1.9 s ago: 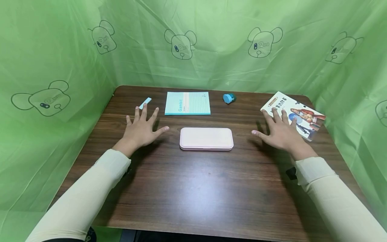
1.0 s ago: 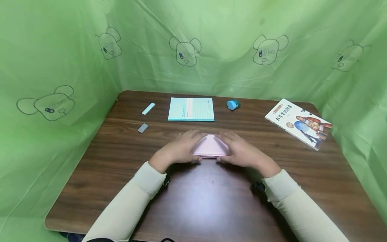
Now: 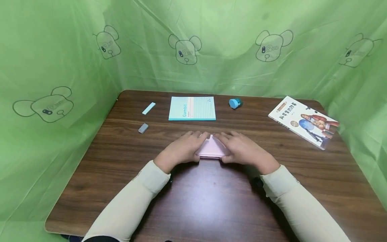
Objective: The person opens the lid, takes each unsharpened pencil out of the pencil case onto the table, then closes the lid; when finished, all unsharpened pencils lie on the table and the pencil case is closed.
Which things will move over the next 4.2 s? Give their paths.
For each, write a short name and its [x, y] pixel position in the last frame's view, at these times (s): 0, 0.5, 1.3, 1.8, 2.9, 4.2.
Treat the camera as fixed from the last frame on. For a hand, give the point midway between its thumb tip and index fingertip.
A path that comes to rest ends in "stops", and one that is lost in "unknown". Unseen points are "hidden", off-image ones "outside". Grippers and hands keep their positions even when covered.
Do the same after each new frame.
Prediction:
pink pencil case: [212, 147] [212, 146] [213, 141] stops
teal pencil: hidden hidden hidden hidden [211, 137] [235, 126]
left hand: [203, 149] [202, 149] [190, 142] [190, 146] stops
right hand: [218, 147] [218, 147] [232, 120] [239, 114] [229, 136] [251, 134]

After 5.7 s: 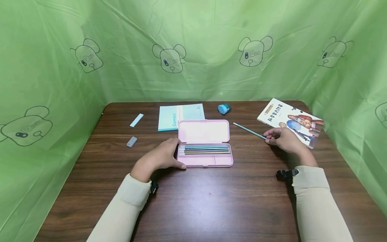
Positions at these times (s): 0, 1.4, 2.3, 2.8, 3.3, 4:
dark green striped pencil: hidden hidden hidden hidden [204, 149] [255, 120]
right hand: [265, 140] [218, 152] [218, 154] [218, 155] [220, 151] [267, 128]

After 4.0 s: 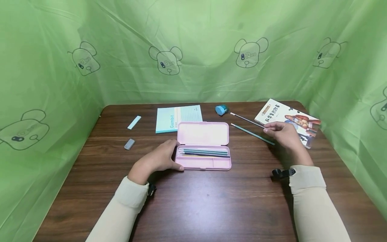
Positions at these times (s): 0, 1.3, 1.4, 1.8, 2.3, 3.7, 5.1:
dark green striped pencil: [250, 121] [250, 131] stops
dark blue pencil: [204, 155] [204, 155] [204, 155] [204, 155] [203, 154] [247, 133] [245, 148]
right hand: [264, 128] [256, 132] [248, 134] [219, 152] [217, 156] [257, 139] [244, 138]

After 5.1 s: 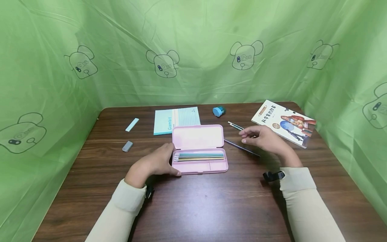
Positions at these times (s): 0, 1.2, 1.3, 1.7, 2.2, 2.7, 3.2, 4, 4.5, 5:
teal pencil: hidden [195, 159] [196, 159] [192, 158] [219, 128] [235, 137] stops
teal pencil: hidden hidden hidden hidden [198, 155] [198, 155] [198, 155] [196, 156] [195, 158] [204, 146]
right hand: [241, 139] [210, 161] [210, 161] [211, 160] [241, 137] [254, 144] [254, 145] [209, 158] [209, 160] [220, 149]

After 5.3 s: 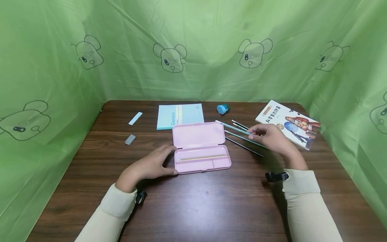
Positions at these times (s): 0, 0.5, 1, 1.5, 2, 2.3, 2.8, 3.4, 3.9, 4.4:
teal pencil: [236, 128] [249, 133] [251, 134] stops
yellow pencil: [203, 158] [203, 158] [203, 158] [203, 158] [203, 158] [203, 158] [203, 157] [204, 155] [242, 124] [253, 129]
right hand: [248, 136] [258, 139] [257, 140] [257, 140] [241, 138] [219, 152] [216, 158] [218, 156] [255, 133] [264, 135]

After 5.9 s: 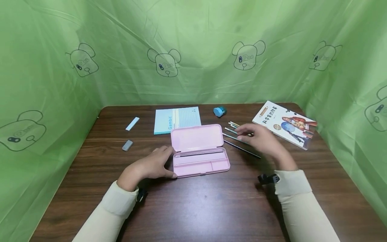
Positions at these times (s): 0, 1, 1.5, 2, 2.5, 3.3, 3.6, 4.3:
black and white pencil: [200, 154] [196, 161] [199, 154] [242, 128] [244, 132] stops
right hand: [237, 136] [209, 159] [214, 154] [252, 134] [254, 138] [254, 139] [246, 138] [212, 161]

